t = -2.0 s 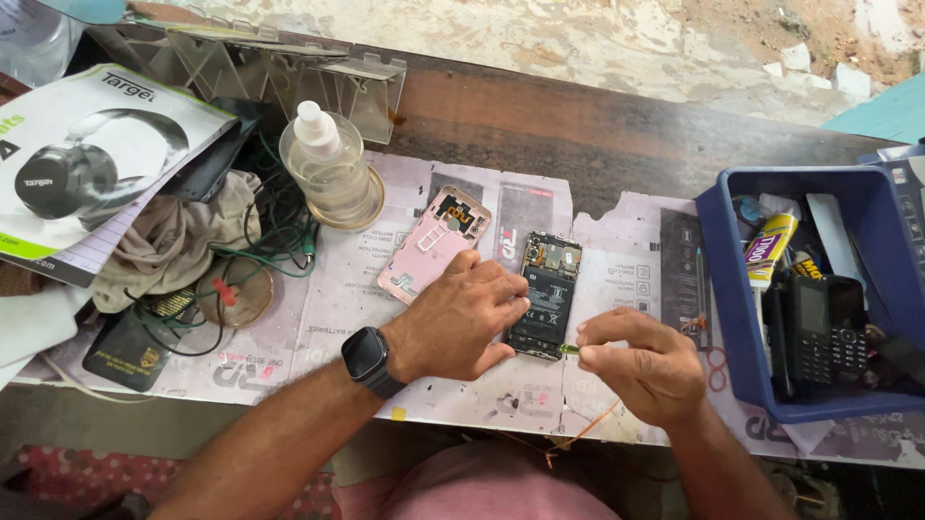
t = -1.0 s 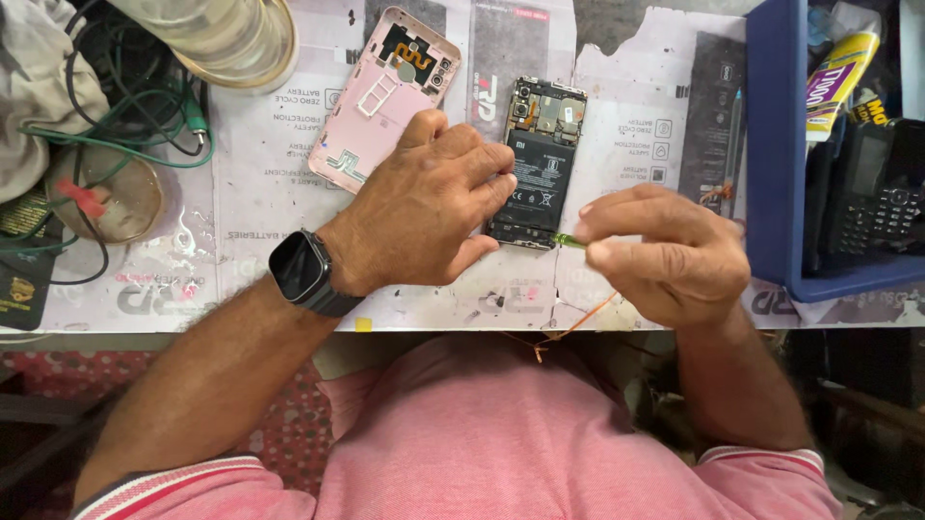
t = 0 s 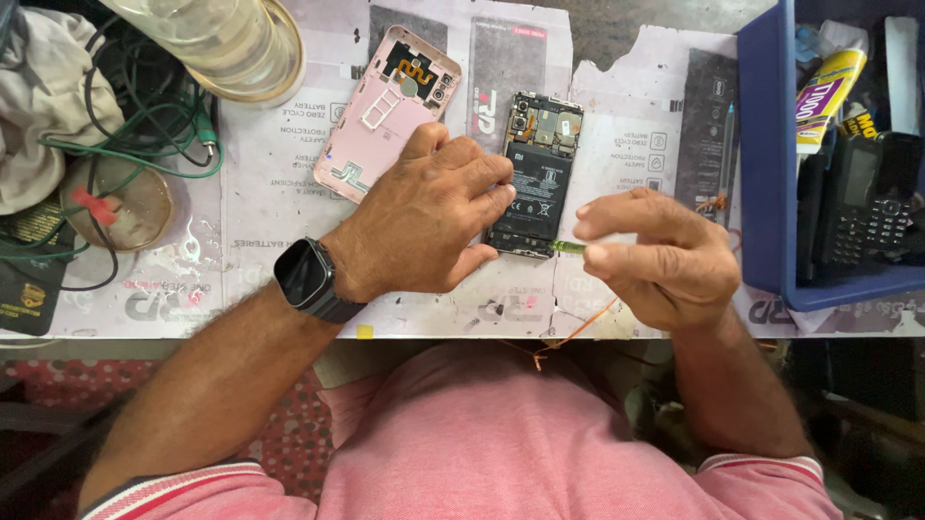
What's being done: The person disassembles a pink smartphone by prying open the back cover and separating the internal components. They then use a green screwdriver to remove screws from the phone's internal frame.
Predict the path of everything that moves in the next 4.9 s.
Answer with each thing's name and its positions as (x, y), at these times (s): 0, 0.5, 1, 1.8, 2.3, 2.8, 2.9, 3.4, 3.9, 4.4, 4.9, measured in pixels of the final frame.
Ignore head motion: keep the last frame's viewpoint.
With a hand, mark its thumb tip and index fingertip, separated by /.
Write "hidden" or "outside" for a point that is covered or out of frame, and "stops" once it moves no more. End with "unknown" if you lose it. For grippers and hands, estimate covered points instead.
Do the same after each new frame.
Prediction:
green screwdriver: (581, 248) (576, 255) (582, 251) (598, 236) (616, 186) (602, 224) (581, 237) (575, 239) (571, 247) (560, 257) (533, 271)
left hand: (489, 261)/(508, 193) (487, 263)/(507, 195) (489, 264)/(509, 196) (497, 266)/(515, 205) (415, 170)/(413, 169) (417, 194)/(419, 147) (463, 239)/(473, 178) (492, 252)/(494, 213) (493, 258)/(495, 218) (492, 259)/(490, 223) (491, 263)/(487, 226)
right hand: (587, 259)/(590, 253) (586, 262)/(590, 264) (593, 252)/(591, 243) (611, 239)/(630, 221) (641, 190)/(680, 151) (614, 229)/(658, 193) (589, 243)/(631, 209) (580, 249)/(617, 214) (573, 252)/(608, 222) (571, 254)/(595, 238) (539, 290)/(554, 282)

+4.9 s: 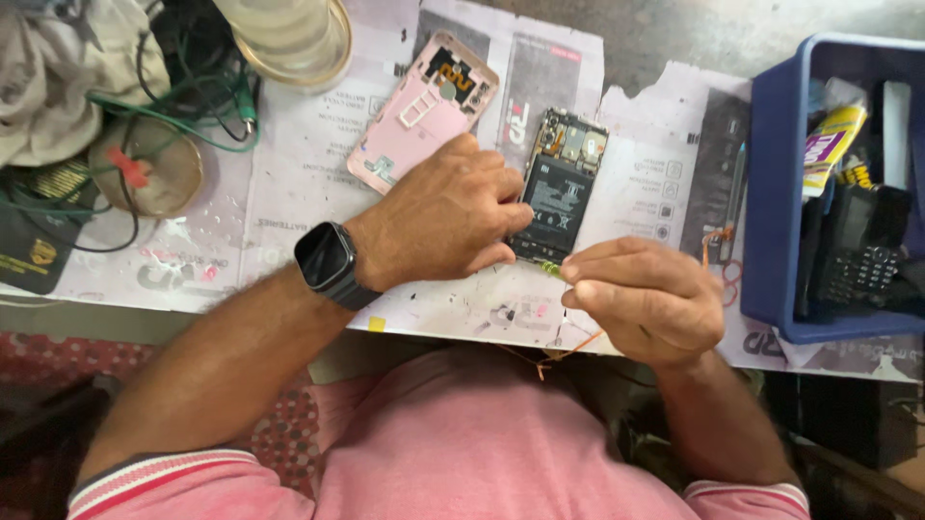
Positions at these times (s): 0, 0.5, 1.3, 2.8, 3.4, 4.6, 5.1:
green screwdriver: (558, 270) (568, 272) (570, 266) (561, 266) (563, 266) (580, 263) (582, 263)
right hand: (561, 290)/(580, 281) (567, 296)/(584, 279) (585, 274)/(594, 268) (583, 274)/(588, 264) (584, 272)/(586, 263) (595, 268)/(616, 246) (595, 267)/(616, 247)

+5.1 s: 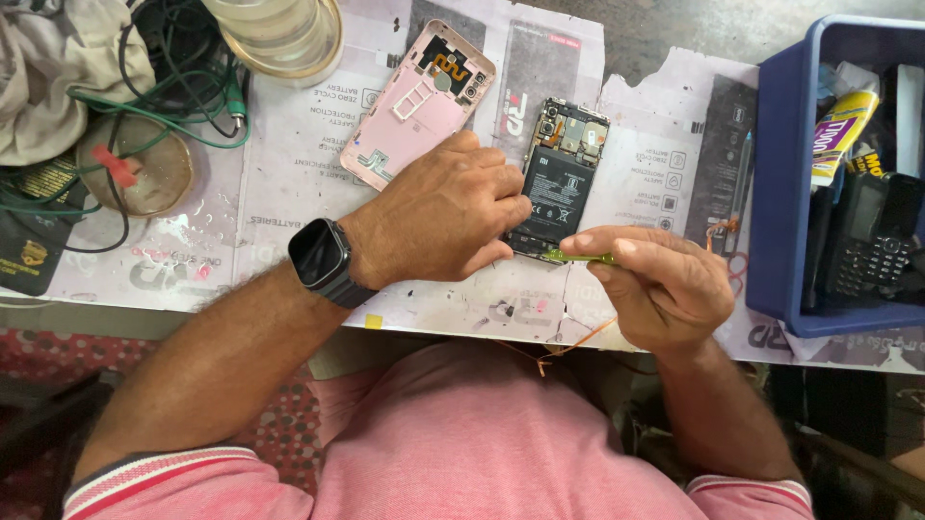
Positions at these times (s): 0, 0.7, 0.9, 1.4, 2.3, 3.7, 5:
green screwdriver: (584, 257) (588, 256) (584, 255) (576, 260) (562, 256) (577, 255) (613, 249)
right hand: (597, 261)/(619, 241) (601, 259)/(629, 238) (598, 255)/(623, 236) (588, 259)/(610, 245) (574, 269)/(591, 251) (586, 254)/(610, 236) (615, 255)/(657, 229)

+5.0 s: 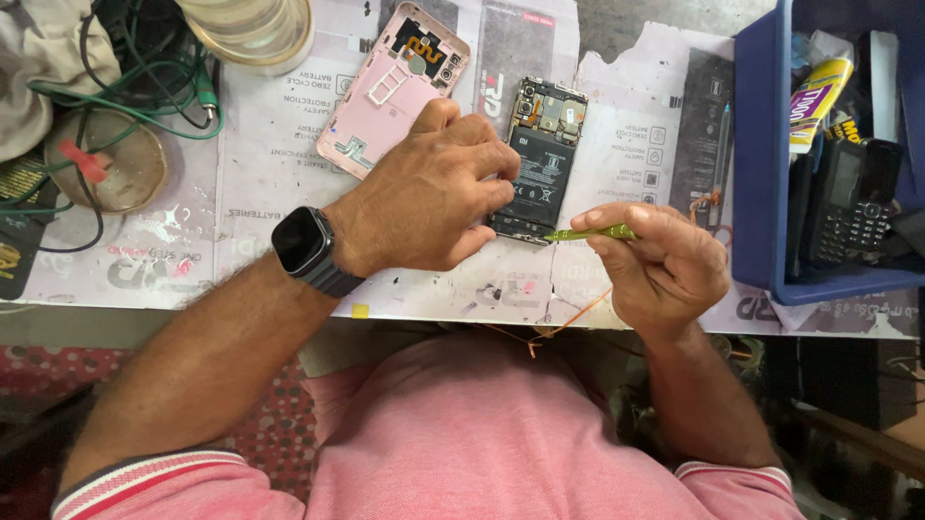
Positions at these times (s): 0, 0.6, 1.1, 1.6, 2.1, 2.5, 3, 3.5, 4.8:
green screwdriver: (593, 233) (562, 246) (580, 236) (569, 246) (566, 239) (571, 251) (569, 246) (567, 241) (553, 239)
opened smartphone with exposed battery: (539, 160) (533, 162) (531, 161) (536, 160) (550, 159) (555, 170) (556, 159) (540, 157) (539, 158)
right hand: (596, 239)/(635, 210) (564, 245)/(589, 231) (572, 235)/(619, 222) (577, 244)/(600, 236) (565, 266)/(581, 240) (581, 264)/(579, 259) (580, 252)/(578, 243) (581, 244)/(591, 234) (574, 239)/(580, 225)

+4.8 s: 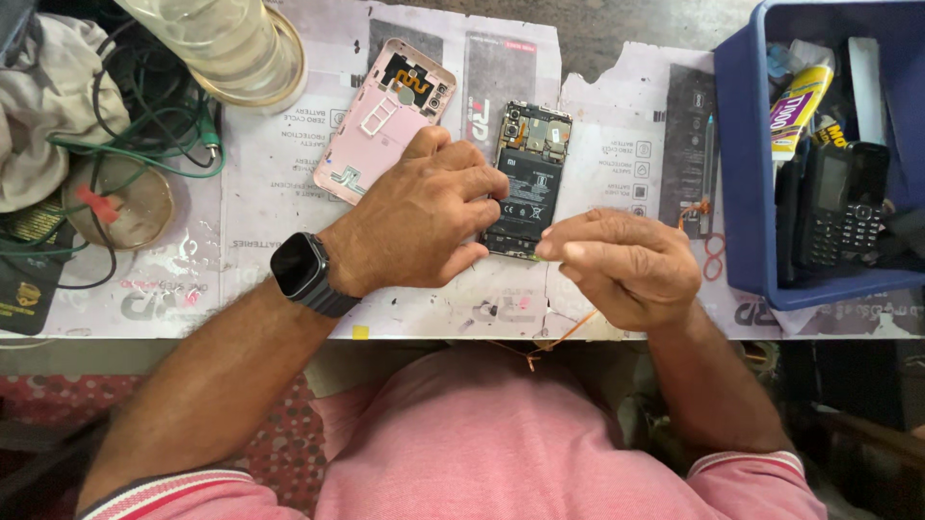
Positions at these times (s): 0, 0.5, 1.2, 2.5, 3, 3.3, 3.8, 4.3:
green screwdriver: (541, 257) (551, 258) (551, 257) (550, 231) (602, 227) (592, 254) (586, 252) (553, 252)
left hand: (480, 258)/(483, 224) (480, 257)/(483, 228) (480, 257)/(483, 226) (497, 260)/(493, 227) (380, 169)/(386, 165) (418, 180)/(422, 147) (486, 260)/(490, 234) (492, 257)/(481, 234)
right hand: (562, 256)/(564, 244) (555, 274)/(568, 262) (565, 258)/(566, 247) (564, 234)/(590, 210) (617, 225)/(644, 202) (599, 260)/(635, 235) (590, 259)/(629, 231) (554, 273)/(571, 259)

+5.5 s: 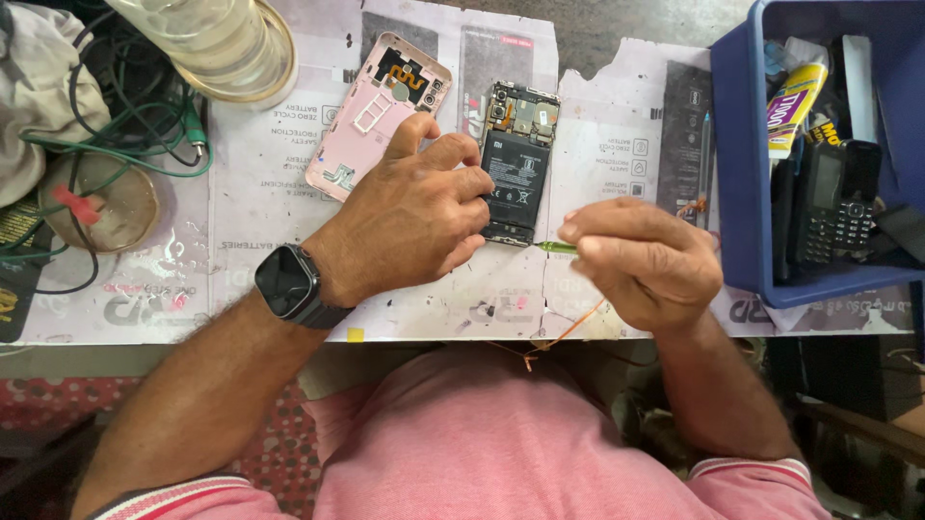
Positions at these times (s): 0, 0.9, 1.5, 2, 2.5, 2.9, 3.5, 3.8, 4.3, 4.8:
right hand: (573, 252)/(584, 239) (567, 265)/(584, 250) (567, 256)/(584, 247) (580, 251)/(583, 246) (580, 246)/(586, 237) (577, 251)/(585, 243) (585, 250)/(585, 244) (581, 250)/(588, 236) (579, 250)/(593, 232) (591, 252)/(607, 226)

